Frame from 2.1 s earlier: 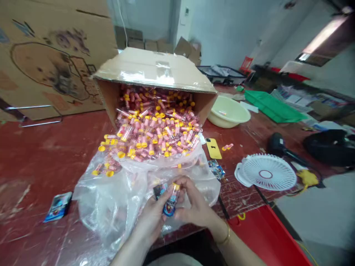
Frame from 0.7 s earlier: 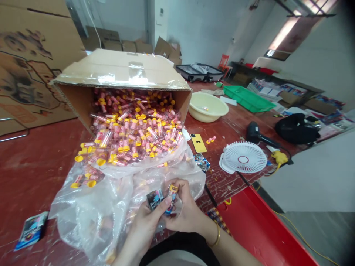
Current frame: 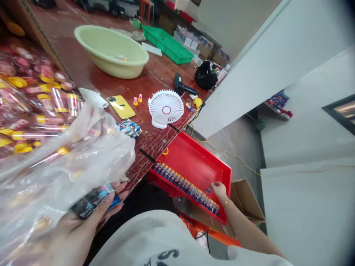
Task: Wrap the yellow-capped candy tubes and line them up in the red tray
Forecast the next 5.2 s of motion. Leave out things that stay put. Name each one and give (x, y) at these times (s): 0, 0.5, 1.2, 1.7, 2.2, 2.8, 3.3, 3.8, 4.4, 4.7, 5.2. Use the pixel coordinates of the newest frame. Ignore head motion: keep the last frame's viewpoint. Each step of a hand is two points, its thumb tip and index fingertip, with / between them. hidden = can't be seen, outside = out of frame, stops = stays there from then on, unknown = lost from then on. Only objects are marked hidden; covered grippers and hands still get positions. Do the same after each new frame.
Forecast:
stack of blue printed wrapper sleeves: hidden hidden outside outside outside outside outside (31, 228) (102, 206) (94, 208) outside
yellow-capped candy tube: hidden hidden outside outside outside outside (12, 212) (61, 200) (213, 200) hidden hidden
right hand: (211, 179)/(212, 179) (209, 180)/(210, 180) outside outside outside outside (33, 236)/outside (64, 197)/(82, 182) (212, 190)/(212, 189) unknown

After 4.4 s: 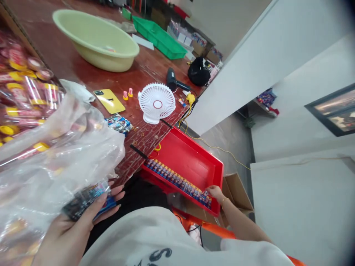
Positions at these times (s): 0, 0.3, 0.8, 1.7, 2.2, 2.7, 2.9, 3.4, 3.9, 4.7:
stack of blue printed wrapper sleeves: (89, 202) (79, 204) outside outside outside outside (7, 237) outside outside outside
yellow-capped candy tube: hidden hidden outside outside outside outside outside outside outside (8, 209)
left hand: (109, 193)/(110, 186) (100, 194)/(100, 186) outside/(8, 219) outside outside/(3, 217) (6, 221)/(29, 229) (17, 221)/(25, 234) (16, 221)/(6, 233) (1, 216)/(32, 216) outside/(19, 206)

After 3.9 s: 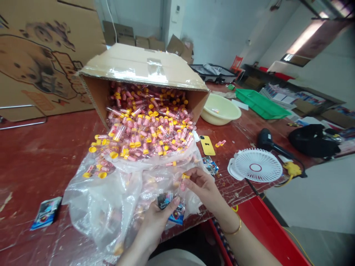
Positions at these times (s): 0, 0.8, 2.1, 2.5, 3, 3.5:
stack of blue printed wrapper sleeves: (168, 202) (168, 197) (195, 217) (183, 207) (149, 198) (153, 195)
yellow-capped candy tube: (183, 186) (184, 196) outside hidden hidden hidden
yellow-capped candy tube: hidden hidden hidden hidden (174, 145) (174, 167)
left hand: (179, 197)/(180, 204) (183, 197)/(184, 197) (205, 214)/(206, 213) (195, 208)/(188, 201) (162, 196)/(161, 199) (167, 194)/(162, 190)
right hand: (185, 180)/(187, 178) (173, 217)/(185, 189) outside (258, 229)/(255, 224) (174, 144)/(171, 139) (177, 167)/(179, 162)

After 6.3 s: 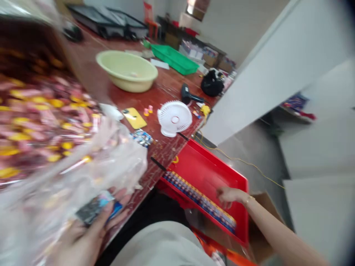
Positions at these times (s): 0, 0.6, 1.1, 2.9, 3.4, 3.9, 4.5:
stack of blue printed wrapper sleeves: hidden (5, 258) (9, 250) (79, 223) (91, 217) (101, 212) outside
yellow-capped candy tube: hidden (82, 126) outside (180, 166) hidden hidden hidden
right hand: (212, 197)/(212, 197) (82, 127)/(78, 119) (10, 185)/(10, 177) (180, 163)/(182, 162) unknown

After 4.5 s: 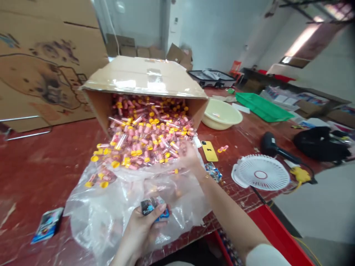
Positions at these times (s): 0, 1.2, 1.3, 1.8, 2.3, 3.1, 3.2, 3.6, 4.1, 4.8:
stack of blue printed wrapper sleeves: (154, 208) (159, 198) (160, 198) (162, 204) (185, 218) (175, 215) (173, 210) (160, 205) (162, 208) (162, 210)
yellow-capped candy tube: (182, 150) (171, 199) (172, 199) (176, 199) (284, 226) hidden hidden hidden hidden hidden
yellow-capped candy tube: hidden hidden hidden hidden hidden hidden hidden (177, 153) (179, 183) (185, 181)
left hand: (166, 205)/(165, 207) (170, 193)/(174, 192) (171, 192)/(176, 191) (176, 202)/(177, 201) (196, 217)/(193, 205) (187, 212)/(182, 204) (184, 210)/(183, 208) (172, 206)/(170, 206) (178, 212)/(172, 212) (176, 210)/(173, 212)
right hand: (179, 149)/(178, 143) (167, 235)/(170, 192) (164, 232)/(171, 193) (171, 223)/(178, 194) (291, 227)/(293, 230) (249, 228)/(254, 226) (231, 207)/(235, 205) (175, 154)/(175, 151) (179, 185)/(183, 178) (184, 179)/(188, 175)

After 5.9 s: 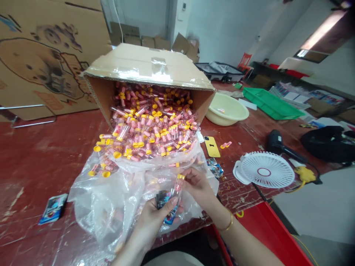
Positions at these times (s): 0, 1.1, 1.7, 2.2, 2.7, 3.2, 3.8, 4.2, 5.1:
stack of blue printed wrapper sleeves: (164, 200) (166, 197) (177, 201) (172, 199) (157, 198) (157, 201) (163, 203) (159, 200) (164, 195)
yellow-capped candy tube: (177, 188) (180, 200) (236, 231) hidden hidden hidden hidden hidden hidden
yellow-capped candy tube: (173, 166) (173, 166) (173, 166) (173, 166) (169, 166) (181, 174) (174, 184) (174, 188) (178, 193)
left hand: (177, 197)/(178, 198) (182, 198)/(180, 195) (192, 201)/(186, 193) (184, 197)/(181, 195) (170, 196)/(170, 196) (173, 205)/(167, 201) (178, 208)/(173, 203) (175, 196)/(176, 195) (179, 190)/(183, 190)
right hand: (179, 181)/(184, 178) (173, 215)/(181, 192) (240, 220)/(241, 229) (248, 225)/(252, 224) (170, 170)/(169, 166) (182, 176)/(182, 167) (175, 186)/(174, 182) (176, 181)/(178, 178) (169, 216)/(178, 183)

